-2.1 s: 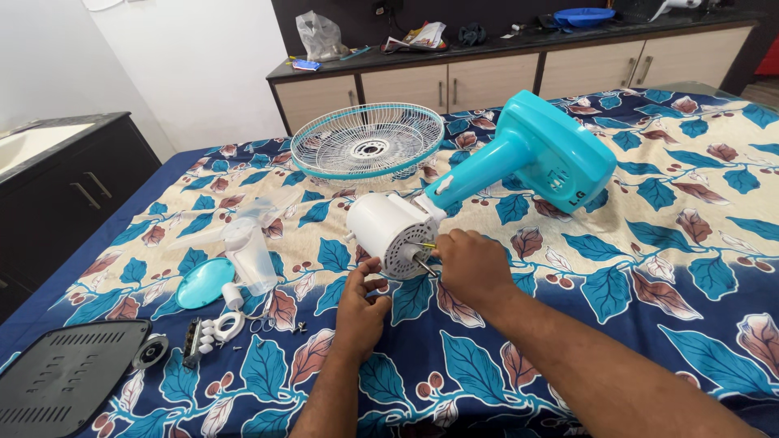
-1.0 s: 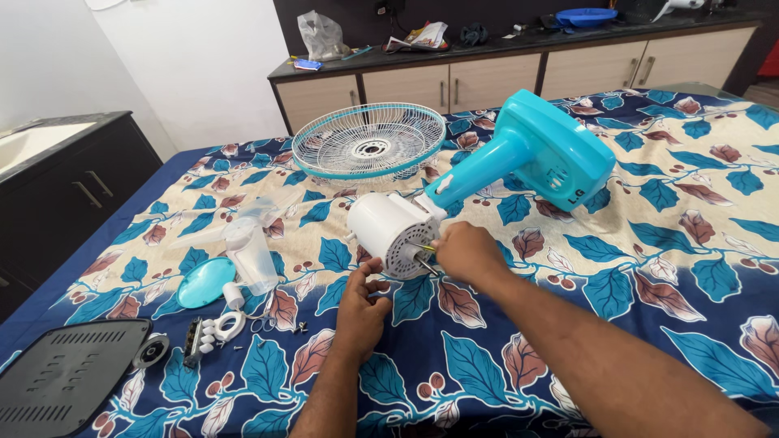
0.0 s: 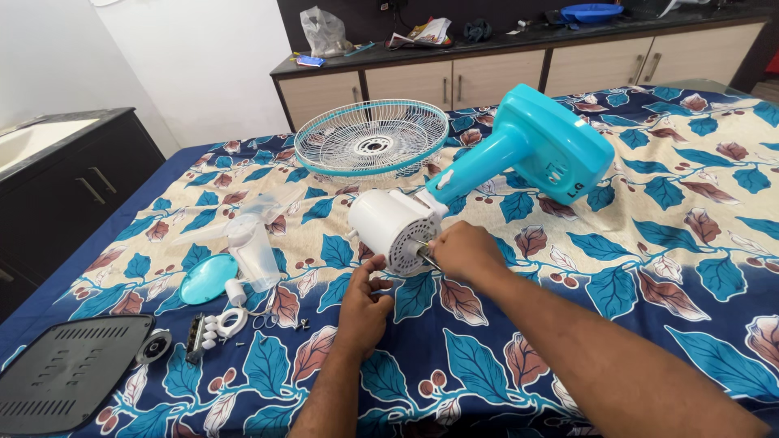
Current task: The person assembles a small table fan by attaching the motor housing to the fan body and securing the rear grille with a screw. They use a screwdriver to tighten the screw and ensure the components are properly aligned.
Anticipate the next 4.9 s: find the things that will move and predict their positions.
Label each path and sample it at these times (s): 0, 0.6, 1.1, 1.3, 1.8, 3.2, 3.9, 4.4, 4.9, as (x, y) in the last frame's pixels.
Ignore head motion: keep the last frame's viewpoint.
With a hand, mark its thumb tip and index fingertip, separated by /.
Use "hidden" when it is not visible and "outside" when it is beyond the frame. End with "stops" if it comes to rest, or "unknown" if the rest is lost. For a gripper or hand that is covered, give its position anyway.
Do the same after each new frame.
yellow-handled screwdriver: (427, 246) (531, 237) (544, 243) (526, 257) (474, 297) (301, 293) (308, 289) stops
left hand: (391, 300)/(384, 259) (395, 295)/(381, 259) (403, 296)/(397, 279) (414, 303)/(411, 293) (479, 304)/(471, 297) (293, 303)/(282, 304) (421, 260)/(433, 262) (393, 253)/(410, 251) (399, 265)/(413, 271)
right hand: (430, 246)/(436, 256) (534, 246)/(539, 234) (546, 247)/(549, 241) (527, 257)/(512, 253) (492, 294)/(479, 286) (514, 283)/(498, 269) (510, 290)/(503, 280) (509, 280)/(509, 274) (507, 270)/(508, 266)

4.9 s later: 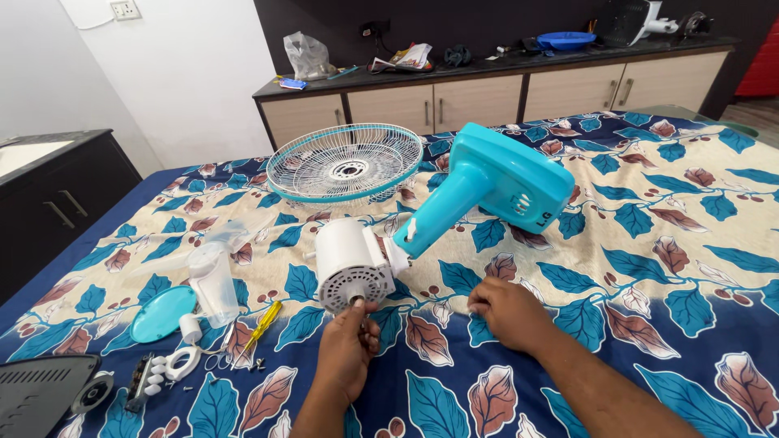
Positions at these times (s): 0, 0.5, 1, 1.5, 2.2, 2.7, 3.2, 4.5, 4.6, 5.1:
teal table fan body with white motor housing: (450, 201) (446, 206) (448, 209) (481, 222) (494, 225) (496, 225) (489, 223) stops
left hand: (360, 305)/(374, 310) (361, 308)/(374, 312) (360, 309)/(374, 311) (367, 309)/(382, 310) (389, 315)/(402, 323) (383, 313)/(395, 326) (379, 310)/(389, 326) (384, 317)/(396, 298) (387, 319)/(396, 299) (389, 313)/(371, 321)
right hand: (472, 309)/(474, 304) (556, 246)/(557, 240) (531, 231)/(552, 231) (571, 276)/(586, 271) (547, 288)/(560, 269) (415, 291)/(420, 281) (401, 300)/(403, 299) (413, 291)/(415, 292) (414, 291)/(415, 293) (403, 298)/(406, 297)

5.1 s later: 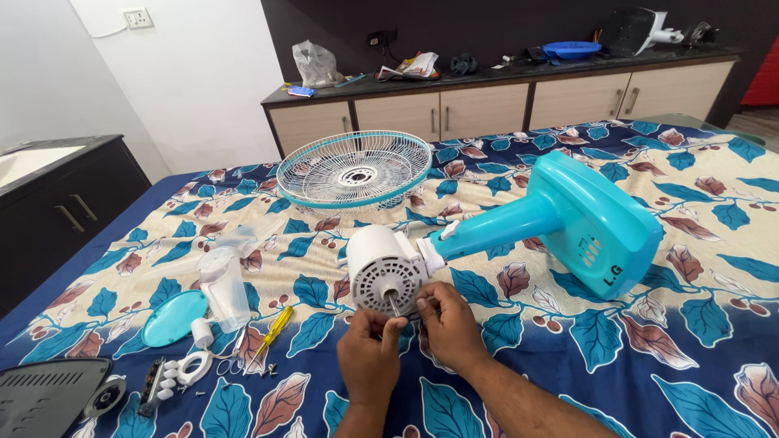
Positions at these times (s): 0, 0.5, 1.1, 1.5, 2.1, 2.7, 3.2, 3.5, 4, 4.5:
left hand: (405, 317)/(386, 325) (414, 321)/(406, 304) (408, 322)/(407, 304) (400, 320)/(414, 316) (392, 286)/(406, 295) (401, 285)/(411, 293) (402, 289)/(413, 300) stops
right hand: (418, 302)/(421, 301) (420, 300)/(422, 303) (419, 301)/(421, 300) (421, 302)/(424, 300) (425, 297)/(428, 294) (427, 300)/(426, 295) (421, 282)/(425, 278) (416, 285)/(419, 277) (424, 283)/(418, 274) (419, 279)/(422, 275)

